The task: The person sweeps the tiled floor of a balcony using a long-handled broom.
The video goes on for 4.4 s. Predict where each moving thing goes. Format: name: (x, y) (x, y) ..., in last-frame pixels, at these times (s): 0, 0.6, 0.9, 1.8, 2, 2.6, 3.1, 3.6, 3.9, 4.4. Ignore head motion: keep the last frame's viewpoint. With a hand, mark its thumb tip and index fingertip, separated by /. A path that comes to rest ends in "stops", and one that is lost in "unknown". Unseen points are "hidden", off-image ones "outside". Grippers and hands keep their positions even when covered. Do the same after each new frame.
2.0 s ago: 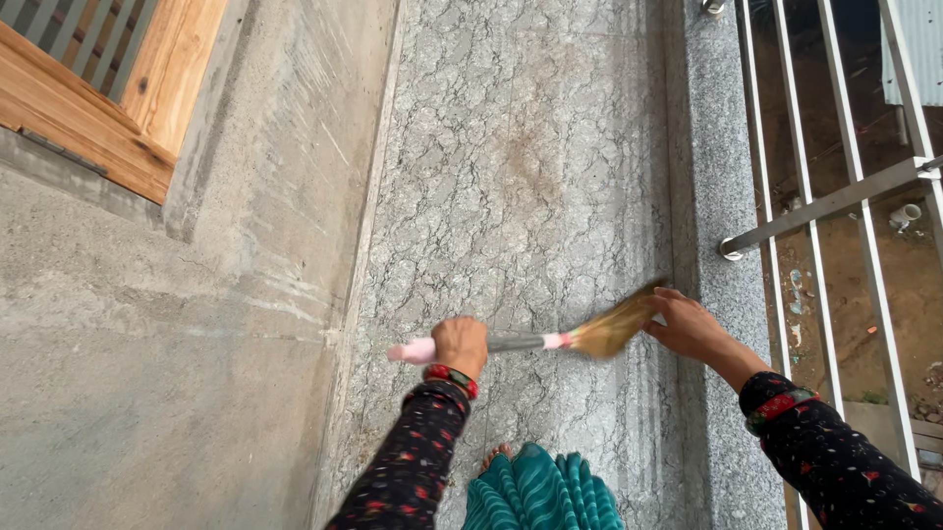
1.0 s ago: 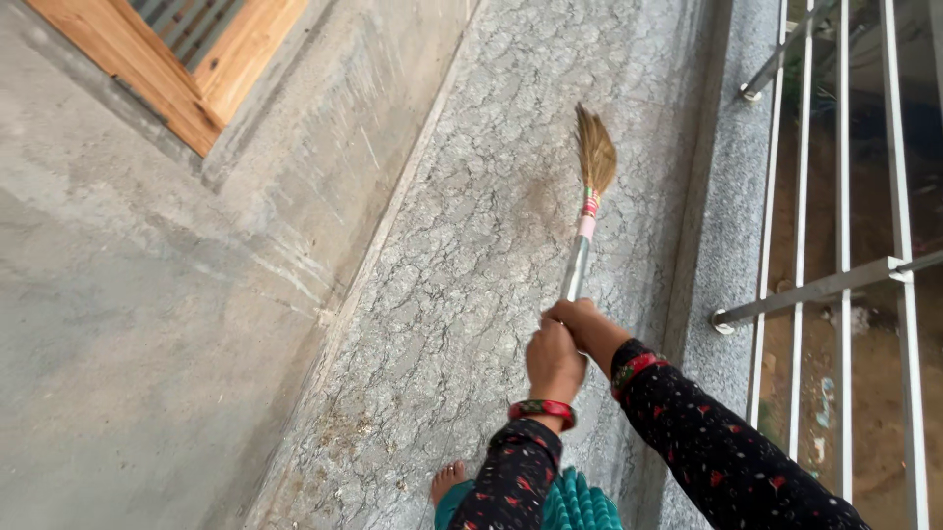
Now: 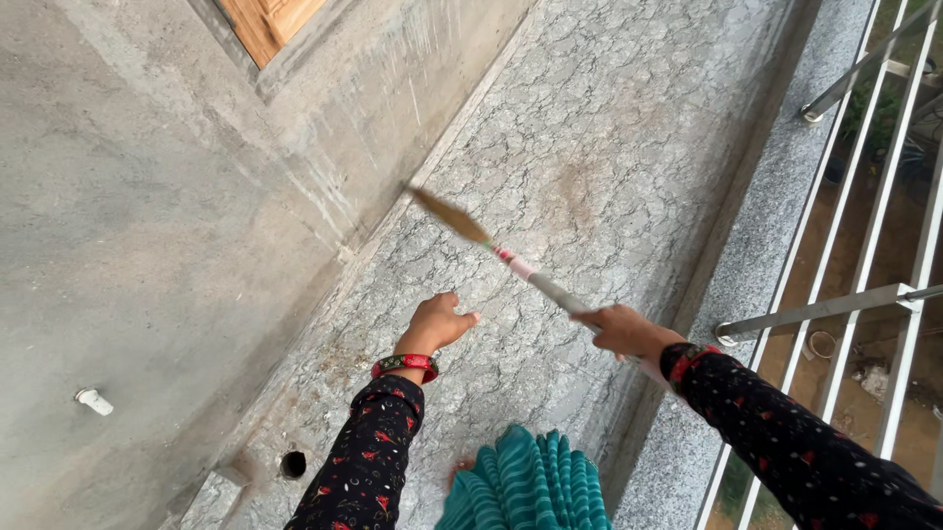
grass broom with pink and silver handle: (533, 277) (600, 303) (602, 254) (647, 265) (606, 242) (636, 293) (573, 223) (577, 224) (615, 186) (541, 205)
left hand: (477, 317)/(453, 302) (476, 337)/(454, 320) (489, 319)/(468, 296) (517, 304)/(496, 270) (520, 295)/(501, 263) (527, 284)/(508, 250) (526, 269)/(505, 243) (525, 234)/(504, 206) (519, 218)/(500, 197) (529, 185)/(511, 172)
right hand: (600, 339)/(571, 312) (669, 345)/(638, 335) (675, 337)/(641, 307) (704, 320)/(682, 307) (678, 329)/(655, 304) (721, 330)/(696, 311) (671, 296)/(637, 264) (649, 277)/(621, 267) (682, 269)/(651, 245) (630, 244)/(602, 238)

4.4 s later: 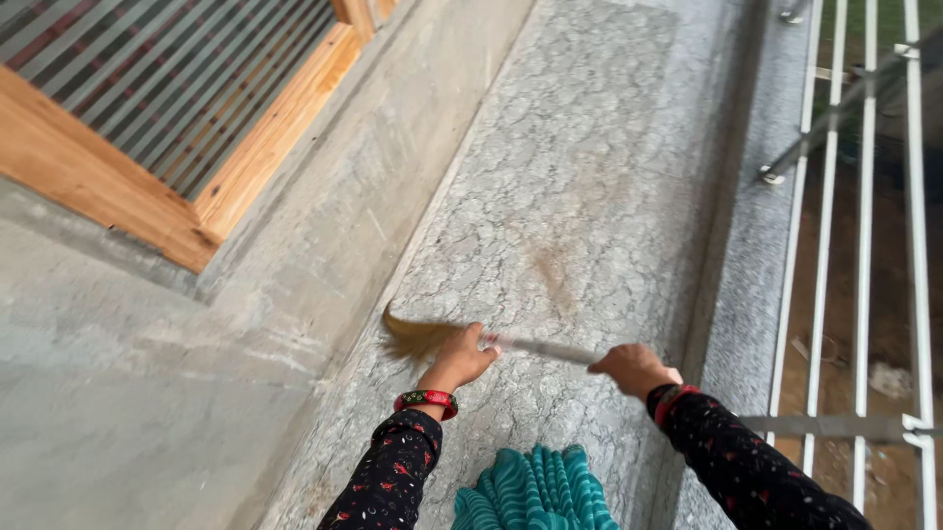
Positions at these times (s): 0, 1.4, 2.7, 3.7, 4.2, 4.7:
grass broom with pink and silver handle: (519, 344) (624, 290) (593, 310) (607, 274) (597, 338) (611, 267)
left hand: (498, 353)/(479, 332) (538, 347)/(523, 326) (555, 348)/(540, 329) (550, 340)/(533, 322) (537, 336)/(525, 322) (532, 331)/(518, 315)
right hand: (617, 377)/(588, 371) (708, 367)/(678, 343) (726, 386)/(676, 360) (700, 359)/(668, 330) (715, 381)/(677, 365) (686, 330)/(664, 311)

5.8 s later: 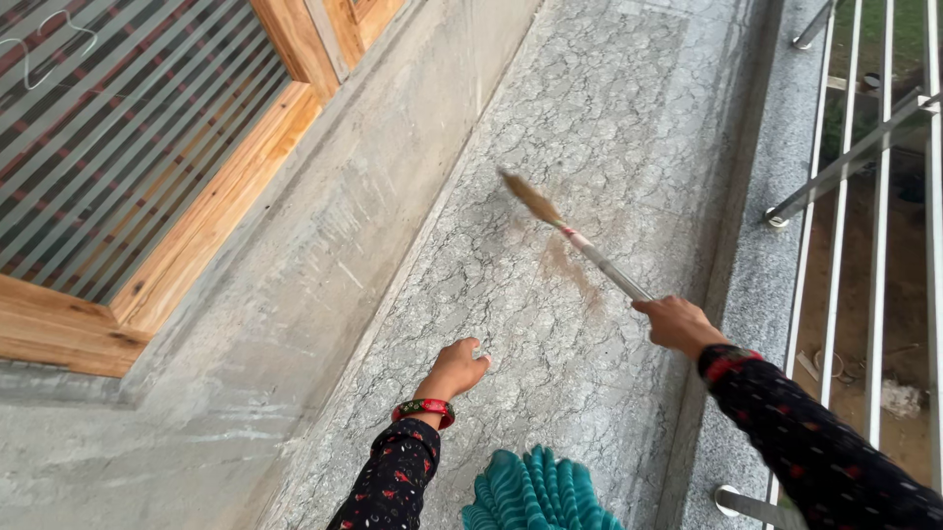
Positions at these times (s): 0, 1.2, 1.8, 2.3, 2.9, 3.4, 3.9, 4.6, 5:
grass broom with pink and silver handle: (589, 250) (588, 271) (480, 322) (583, 223) (542, 286) (539, 256) (588, 229) (634, 282) (565, 295)
left hand: (488, 358)/(475, 344) (504, 363)/(487, 346) (494, 343)/(474, 333) (488, 347)/(467, 335) (526, 344)/(505, 330) (504, 347)/(482, 333) (508, 331)/(486, 314) (518, 369)/(497, 347) (521, 375)/(501, 353)
right hand: (664, 325)/(635, 304) (732, 320)/(687, 304) (579, 294)/(555, 306) (639, 260)/(616, 245) (684, 306)/(642, 301) (631, 284)/(601, 281) (666, 303)/(637, 278) (700, 347)/(678, 324) (673, 371)/(630, 343)

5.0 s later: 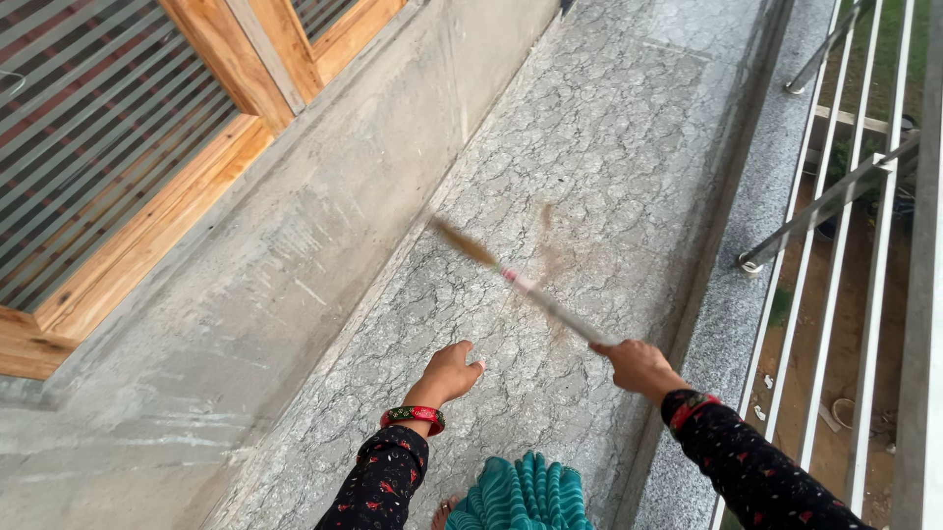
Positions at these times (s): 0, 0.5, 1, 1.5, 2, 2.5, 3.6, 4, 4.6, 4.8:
grass broom with pink and silver handle: (533, 294) (613, 357) (530, 345) (620, 389) (569, 354) (656, 400) (627, 368) (542, 328) (581, 389) (594, 348)
left hand: (482, 363)/(467, 344) (471, 403)/(458, 380) (466, 416)/(455, 391) (463, 423)/(452, 397) (474, 427)/(463, 401) (480, 426)/(469, 398) (470, 416)/(458, 391) (459, 411)/(451, 386) (441, 400)/(436, 374) (439, 401)/(435, 377)
right hand: (630, 370)/(593, 343) (695, 422)/(667, 393) (633, 421)/(598, 391) (717, 436)/(681, 410) (688, 430)/(643, 400) (764, 448)/(729, 424) (713, 428)/(676, 403) (633, 418)/(605, 383) (661, 449)/(640, 424) (651, 414)/(637, 392)

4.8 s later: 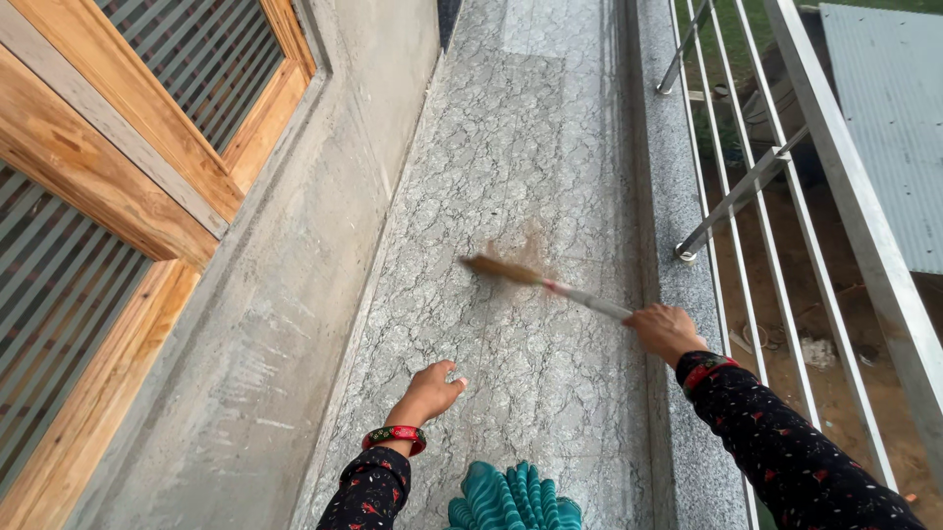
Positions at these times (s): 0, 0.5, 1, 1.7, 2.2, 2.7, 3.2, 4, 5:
grass broom with pink and silver handle: (581, 297) (497, 332) (491, 257) (537, 291) (504, 248) (533, 281) (508, 243) (520, 244) (538, 276)
left hand: (464, 381)/(451, 365) (448, 370)/(435, 356) (427, 352)/(412, 342) (441, 335)/(424, 328) (439, 338)/(424, 332) (437, 341)/(421, 334) (438, 344)/(421, 337) (438, 353)/(422, 344) (482, 352)/(468, 339)
right hand: (646, 334)/(629, 323) (622, 319)/(584, 321) (551, 274)/(532, 272) (627, 304)/(602, 298) (593, 285)/(567, 276) (614, 296)/(590, 290) (594, 280)/(572, 273) (588, 283)/(564, 272) (622, 335)/(590, 315)

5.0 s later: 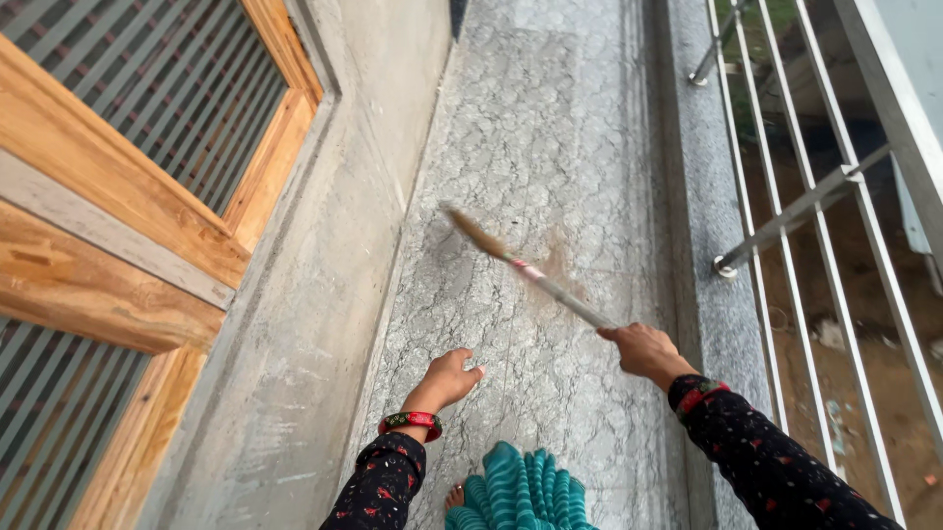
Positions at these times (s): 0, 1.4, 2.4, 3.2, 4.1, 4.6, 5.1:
grass broom with pink and silver handle: (545, 284) (547, 264) (550, 262) (519, 375) (489, 287) (515, 398) (490, 310)
left hand: (484, 369)/(470, 352) (584, 304)/(581, 311) (490, 320)/(474, 308) (456, 373)/(446, 359) (439, 326)/(426, 327) (473, 404)/(465, 394) (465, 346)/(456, 346)
right hand: (632, 352)/(599, 328) (564, 362)/(572, 337) (636, 327)/(649, 310) (593, 341)/(598, 328) (585, 357)/(597, 348) (584, 373)/(595, 362) (588, 381)/(598, 365)

